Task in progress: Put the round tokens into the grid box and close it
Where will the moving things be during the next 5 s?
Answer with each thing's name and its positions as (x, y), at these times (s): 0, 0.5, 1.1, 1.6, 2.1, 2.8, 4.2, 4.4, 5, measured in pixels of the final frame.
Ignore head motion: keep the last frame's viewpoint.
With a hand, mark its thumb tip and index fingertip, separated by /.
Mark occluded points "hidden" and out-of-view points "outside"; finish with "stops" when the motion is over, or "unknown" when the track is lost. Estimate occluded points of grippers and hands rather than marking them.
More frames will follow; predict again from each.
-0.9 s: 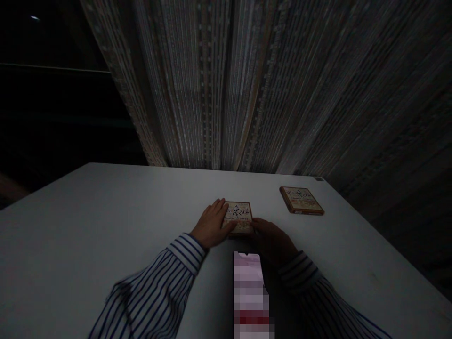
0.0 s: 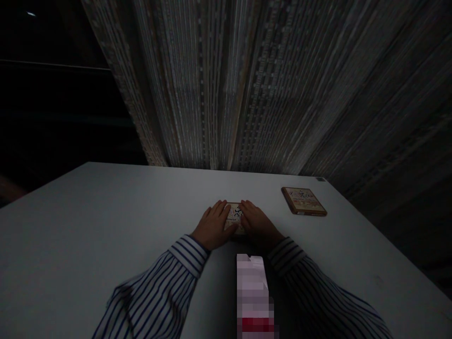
left hand: (235, 225)/(231, 206) (233, 216)/(232, 205) (221, 211)/(217, 214) (221, 214)/(220, 221) (223, 215)/(223, 221) (226, 214)/(221, 209) (225, 213)/(229, 208) (222, 206)/(226, 208) (220, 202)/(225, 209)
right hand: (243, 218)/(238, 206) (242, 218)/(237, 207) (245, 220)/(243, 214) (249, 219)/(246, 214) (249, 219)/(248, 215) (251, 220)/(249, 215) (252, 213)/(249, 209) (251, 215)/(247, 209) (250, 216)/(245, 213)

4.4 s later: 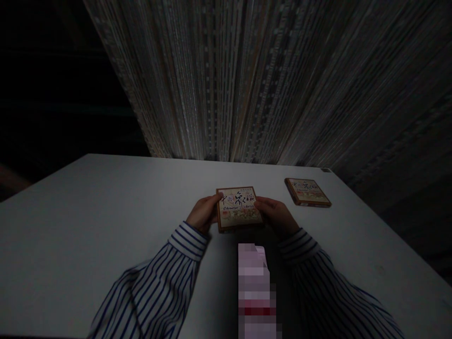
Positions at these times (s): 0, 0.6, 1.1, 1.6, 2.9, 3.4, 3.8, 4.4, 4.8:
square printed cardboard box: (239, 208) (237, 212) (240, 211) (237, 210) (309, 237) (334, 240) (336, 234) (336, 236) (342, 237)
left hand: (224, 195)/(228, 198) (222, 191)/(227, 199) (226, 199)/(231, 203) (225, 210)/(229, 210) (287, 228)/(284, 230) (314, 231)/(309, 237) (319, 230)/(317, 238) (323, 234)/(314, 235) (335, 241)/(318, 211)
right hand: (253, 204)/(250, 199) (252, 206)/(247, 203) (255, 203)/(250, 204) (254, 203)/(248, 202) (337, 242)/(329, 236) (359, 244)/(354, 241) (357, 236)/(349, 234) (355, 236)/(347, 235) (362, 240)/(351, 225)

